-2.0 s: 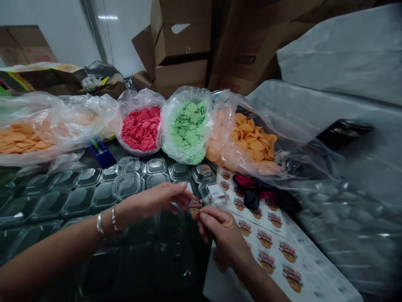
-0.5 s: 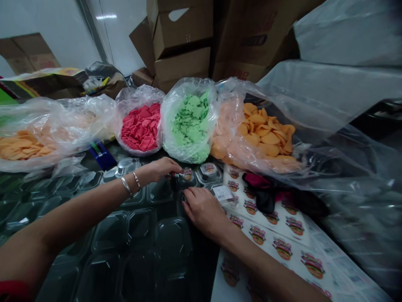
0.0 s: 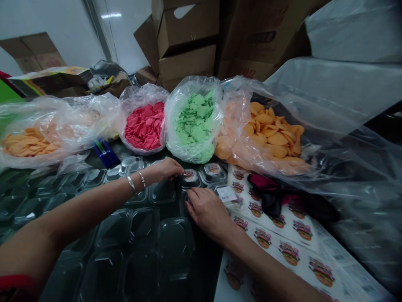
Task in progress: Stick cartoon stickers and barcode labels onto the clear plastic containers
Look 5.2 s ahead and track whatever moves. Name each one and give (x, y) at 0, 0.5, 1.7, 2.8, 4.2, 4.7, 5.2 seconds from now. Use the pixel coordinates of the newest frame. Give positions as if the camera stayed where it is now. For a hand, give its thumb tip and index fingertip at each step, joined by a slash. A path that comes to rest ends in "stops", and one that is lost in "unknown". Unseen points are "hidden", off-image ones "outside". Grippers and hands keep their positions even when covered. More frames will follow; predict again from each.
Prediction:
cartoon sticker sheet: (276, 273) (276, 273) (276, 273) hidden outside outside outside
cartoon burger sticker: (258, 293) (258, 293) (258, 293) hidden (251, 275) outside (179, 273)
cartoon burger sticker: (234, 275) (234, 275) (234, 275) hidden outside (231, 279) (231, 279)
clear plastic clamshell container: (190, 189) (191, 190) (241, 198) (232, 184) (223, 182) stops
clear plastic clamshell container: (177, 264) (177, 264) (184, 292) (182, 284) stops
left hand: (188, 174)/(183, 178) (190, 177)/(183, 173) (193, 286)/(201, 280) (233, 203)/(245, 192) (254, 263)/(258, 272) outside (180, 262)/(178, 270)
right hand: (188, 202)/(187, 197) (199, 218)/(183, 204) outside unknown

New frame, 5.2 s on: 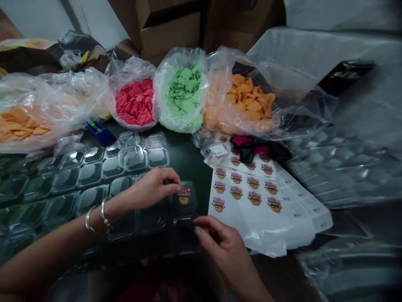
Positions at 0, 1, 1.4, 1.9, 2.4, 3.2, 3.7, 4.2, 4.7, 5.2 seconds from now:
barcode label sheet: (295, 208) (295, 208) (295, 208) (311, 239) (293, 244) (316, 255) (307, 242) (314, 230) (310, 226) (308, 229)
clear plastic clamshell container: (185, 216) (186, 205) stops
white barcode label: hidden hidden hidden hidden hidden hidden hidden hidden (312, 209) (295, 167)
left hand: (184, 191)/(183, 197) (176, 184)/(179, 189) (183, 188)/(184, 191) (316, 223)/(321, 230) (307, 215)/(305, 221) (307, 199)/(307, 204) (308, 213)/(308, 217) (314, 208)/(314, 212) (300, 207)/(306, 214) (287, 164)/(292, 167)
right hand: (195, 227)/(192, 230) (170, 223)/(174, 202) (207, 242)/(208, 217) (323, 232)/(311, 231) (329, 228)/(307, 222) (339, 230)/(319, 224) (342, 223)/(311, 213) (339, 229)/(313, 216) (335, 225)/(312, 215) (350, 223)/(347, 225)

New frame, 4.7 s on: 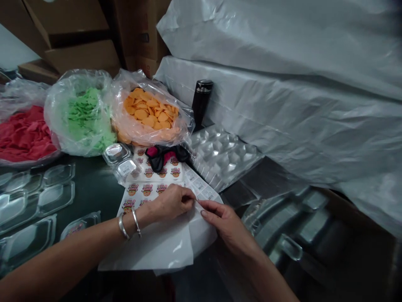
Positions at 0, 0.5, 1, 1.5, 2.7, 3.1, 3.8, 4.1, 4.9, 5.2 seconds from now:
cartoon sticker sheet: (151, 228) (151, 228) (151, 228) (151, 228) (151, 228) (151, 228) (151, 228) (154, 234) (157, 257) (154, 259)
barcode label sheet: (200, 216) (197, 220) (194, 210) stops
cartoon burger sticker: (77, 228) (77, 228) (77, 228) (77, 228) (77, 228) (62, 230) hidden hidden hidden hidden
cartoon burger sticker: (121, 229) (121, 229) (121, 229) (121, 229) (121, 229) (121, 229) (121, 229) (121, 241) (120, 266) (117, 269)
clear plastic clamshell container: (80, 243) (80, 243) (80, 243) (80, 243) (76, 264) (51, 266) (120, 159) (113, 171) (122, 164) (117, 166)
white barcode label: (196, 201) (169, 172) (121, 248) (45, 295) hidden hidden hidden (125, 170) stops
left hand: (187, 203)/(193, 207) (162, 170)/(168, 172) (106, 240)/(119, 230) outside outside/(77, 277) outside/(57, 268) (122, 183)/(130, 153) (120, 255)/(131, 238) (128, 182)/(129, 163) (120, 196)/(123, 175)
right hand: (200, 212)/(194, 207) (207, 207)/(211, 207) (116, 260)/(125, 264) outside/(95, 288) outside/(56, 300) outside outside (133, 293)/(136, 284) (125, 298)/(138, 268) unknown

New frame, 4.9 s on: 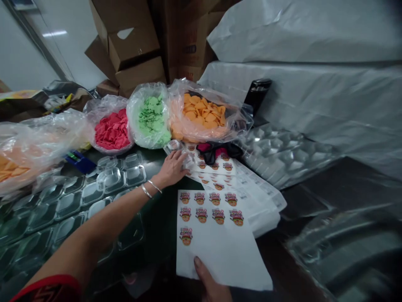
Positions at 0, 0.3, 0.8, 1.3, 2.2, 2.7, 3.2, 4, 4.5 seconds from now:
cartoon sticker sheet: (217, 237) (217, 237) (217, 236) (220, 230) (211, 215) (211, 215) (211, 215) (211, 215) (211, 225)
cartoon burger sticker: (186, 236) (185, 236) (184, 237) (188, 230) (136, 270) (119, 198) (124, 196) (122, 199) (122, 200)
left hand: (187, 170)/(188, 154) (187, 179)/(190, 162) (184, 249)/(183, 246) (181, 228)/(185, 231) (130, 263)/(133, 266) (104, 195)/(113, 195) (110, 192)/(119, 195) (128, 191)/(129, 193) (239, 214)/(248, 210)

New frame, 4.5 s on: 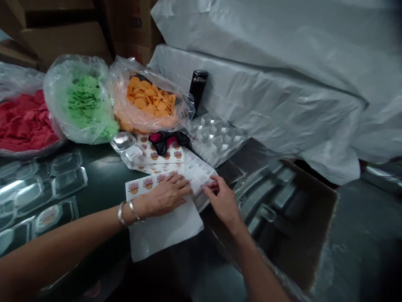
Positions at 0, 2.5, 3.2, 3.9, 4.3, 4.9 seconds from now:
cartoon sticker sheet: (163, 214) (142, 205) stops
barcode label sheet: (200, 180) (193, 194) (203, 201) (197, 196) (196, 194) (192, 186)
white barcode label: hidden hidden hidden (195, 181) (195, 180) (183, 168)
left hand: (184, 198)/(191, 192) (193, 179)/(193, 180) (190, 181)/(193, 183) (189, 183)/(192, 186) (192, 182)/(193, 183) (182, 165)/(183, 167)
right hand: (204, 185)/(209, 178) (202, 185)/(201, 188) (204, 183)/(197, 187) (204, 184)/(196, 185) (205, 189)/(198, 189) (206, 187)/(204, 189)

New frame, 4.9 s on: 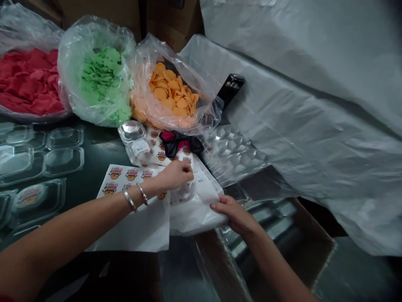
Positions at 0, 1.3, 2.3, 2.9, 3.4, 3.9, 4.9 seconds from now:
barcode label sheet: (195, 201) (128, 210) stops
cartoon burger sticker: (29, 197) (29, 197) (29, 197) (29, 197) (30, 197) (96, 148) hidden
clear plastic clamshell container: (35, 220) (35, 220) (35, 220) (30, 221) (39, 217) (96, 167) (100, 144)
clear plastic clamshell container: (65, 149) (65, 149) (65, 149) (65, 149) (65, 149) (63, 151) (35, 207)
white barcode label: (190, 179) outside (9, 245) (12, 240) (25, 241) (92, 180) (100, 149)
left hand: (189, 175)/(191, 178) outside outside/(9, 242) outside/(14, 226) (11, 206)/(25, 202) (53, 168)/(60, 158) (63, 235)/(79, 212)
right hand: (210, 206)/(206, 206) (58, 244)/(63, 246) (53, 248)/(39, 229) (13, 260)/(11, 256) (34, 254)/(15, 239) (91, 194)/(76, 176) outside/(82, 287)

